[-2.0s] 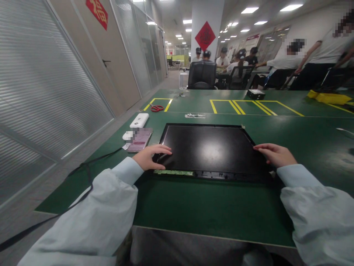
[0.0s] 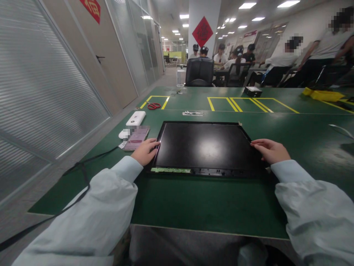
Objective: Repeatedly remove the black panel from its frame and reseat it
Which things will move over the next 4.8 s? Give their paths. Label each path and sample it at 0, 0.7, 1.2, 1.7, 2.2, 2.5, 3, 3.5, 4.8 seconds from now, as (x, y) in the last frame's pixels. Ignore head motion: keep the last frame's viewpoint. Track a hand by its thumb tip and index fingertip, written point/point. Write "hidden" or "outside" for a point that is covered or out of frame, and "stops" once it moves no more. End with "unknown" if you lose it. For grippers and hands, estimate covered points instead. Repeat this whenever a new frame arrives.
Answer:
left hand: (157, 150)/(161, 145) (157, 149)/(161, 145) (156, 149)/(161, 145) (156, 149)/(161, 144) (156, 150)/(161, 142) (156, 150)/(162, 141) (158, 144)/(158, 133) (158, 144)/(158, 137) (164, 146)/(163, 137)
right hand: (253, 145)/(250, 144) (255, 149)/(250, 145) (257, 153)/(248, 146) (257, 153)/(248, 147) (256, 153)/(249, 147) (251, 150)/(247, 145) stops

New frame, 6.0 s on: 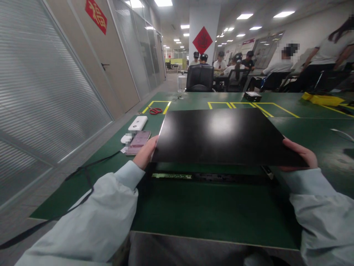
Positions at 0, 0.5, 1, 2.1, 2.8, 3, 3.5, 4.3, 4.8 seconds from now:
flat black panel: (218, 134) (284, 125) hidden (276, 124) (206, 136) (200, 137) (199, 140) (202, 145) (203, 145)
left hand: (157, 142)/(164, 137) (165, 156)/(165, 148) (165, 157)/(165, 150) (163, 148)/(161, 142) (153, 145)/(158, 136) (150, 142)/(154, 132) (155, 152)/(154, 142) (163, 157)/(160, 146) (165, 156)/(164, 147)
right hand: (280, 143)/(276, 134) (300, 142)/(311, 130) unknown

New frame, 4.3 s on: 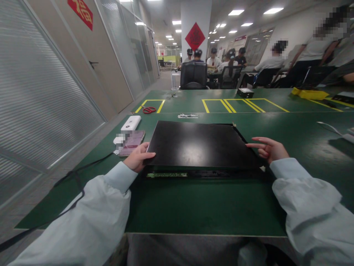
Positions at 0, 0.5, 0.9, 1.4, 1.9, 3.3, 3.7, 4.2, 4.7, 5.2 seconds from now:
right hand: (256, 140)/(254, 139) (248, 145)/(248, 144) (247, 146)/(247, 144) (250, 146)/(247, 145) (249, 149)/(246, 145) (250, 151)/(244, 147) stops

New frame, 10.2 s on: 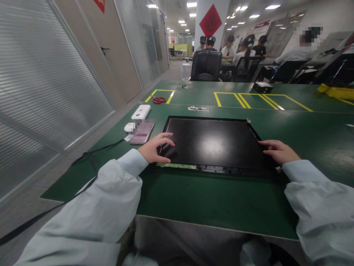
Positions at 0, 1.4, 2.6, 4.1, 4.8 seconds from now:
left hand: (169, 161)/(173, 147) (169, 159)/(169, 153) (161, 144)/(166, 133) (168, 134)/(164, 132) (167, 137)/(164, 133)

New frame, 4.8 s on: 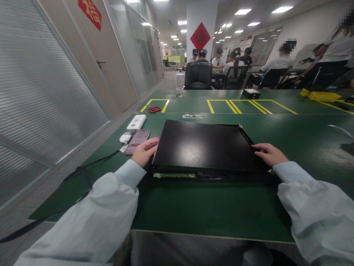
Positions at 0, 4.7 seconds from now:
flat black panel: (204, 143) (253, 128)
right hand: (254, 152)/(251, 149) (295, 140)/(297, 134)

